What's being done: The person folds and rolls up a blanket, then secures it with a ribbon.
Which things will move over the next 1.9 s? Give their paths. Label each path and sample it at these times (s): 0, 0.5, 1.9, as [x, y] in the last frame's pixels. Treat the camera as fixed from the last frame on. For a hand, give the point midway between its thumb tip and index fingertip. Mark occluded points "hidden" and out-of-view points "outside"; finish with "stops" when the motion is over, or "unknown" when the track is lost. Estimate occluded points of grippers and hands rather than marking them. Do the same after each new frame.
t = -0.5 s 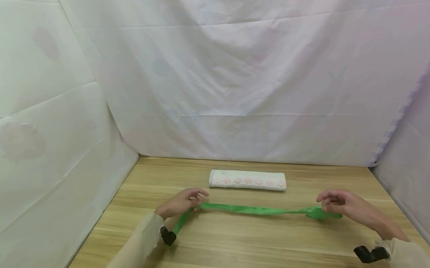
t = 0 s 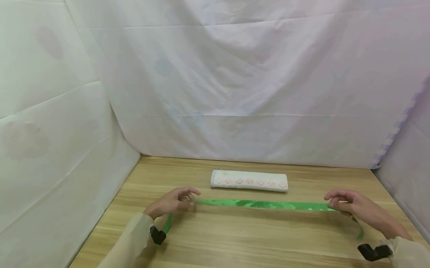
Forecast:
left hand: [196, 201] [180, 198] unknown

